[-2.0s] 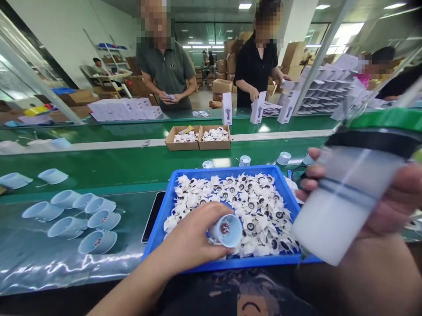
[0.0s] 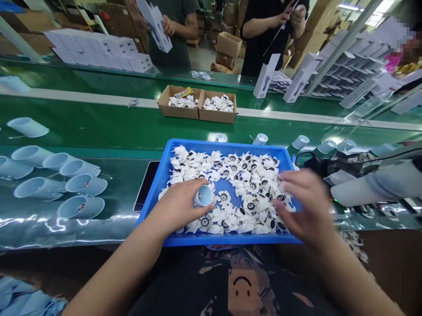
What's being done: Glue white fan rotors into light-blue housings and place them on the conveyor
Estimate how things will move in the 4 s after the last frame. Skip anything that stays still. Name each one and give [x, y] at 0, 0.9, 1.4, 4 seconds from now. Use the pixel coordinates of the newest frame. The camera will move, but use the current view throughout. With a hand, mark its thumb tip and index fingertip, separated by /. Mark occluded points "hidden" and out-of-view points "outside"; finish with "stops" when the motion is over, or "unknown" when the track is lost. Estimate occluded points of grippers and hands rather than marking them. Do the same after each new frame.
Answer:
light-blue fan housing: [204, 196] [188, 186] [211, 205] hidden
light-blue fan housing: [86, 184] [86, 184] [86, 184] [186, 174]
white fan rotor: hidden [215, 187] [231, 192] hidden
left hand: [211, 206]/[210, 185] [199, 193]/[192, 176] [218, 219]/[216, 187] [194, 184]/[186, 155]
right hand: [276, 199]/[273, 186] [216, 191]/[212, 187] [235, 198]/[230, 188] unknown

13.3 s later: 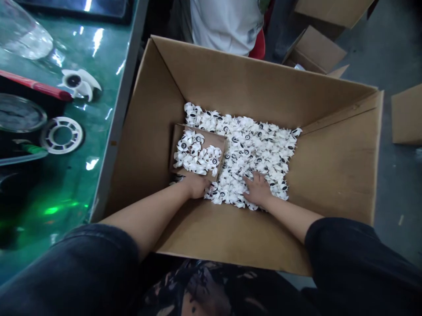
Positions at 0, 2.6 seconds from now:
left hand: [209, 194]/[208, 189] [207, 184]/[203, 183]
right hand: [244, 194]/[245, 177] [226, 189]/[234, 176]

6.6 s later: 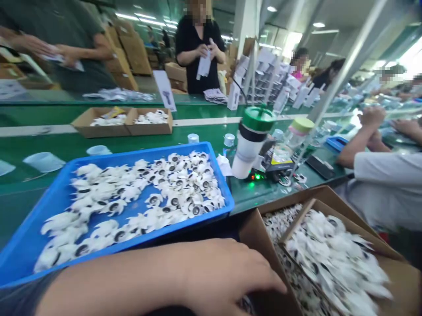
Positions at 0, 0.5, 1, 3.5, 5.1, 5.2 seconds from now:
small shallow cardboard box: hidden hidden [196, 166] [274, 279] stops
left hand: outside/[299, 302] [91, 242]/[120, 210] [99, 209]/[108, 173] [301, 231]/[297, 224] [318, 246]/[310, 249] [326, 246]/[319, 245]

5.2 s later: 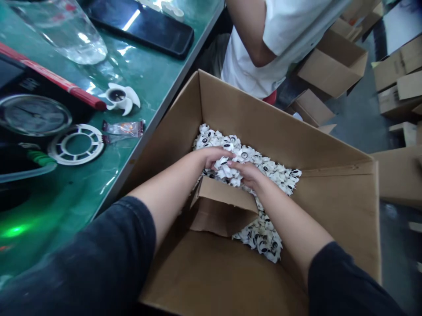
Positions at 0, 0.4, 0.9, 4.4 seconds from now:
small shallow cardboard box: [222, 209] [222, 209] [205, 192] [212, 156]
handful of white fan rotors: [226, 169] [242, 175] [207, 199] hidden
left hand: [236, 157]/[232, 157] [250, 166]/[246, 151] [218, 179]/[214, 172] [219, 165]/[209, 167]
right hand: [225, 161]/[230, 153] [236, 175]/[250, 149] [226, 200]/[234, 191] [213, 173]/[224, 165]

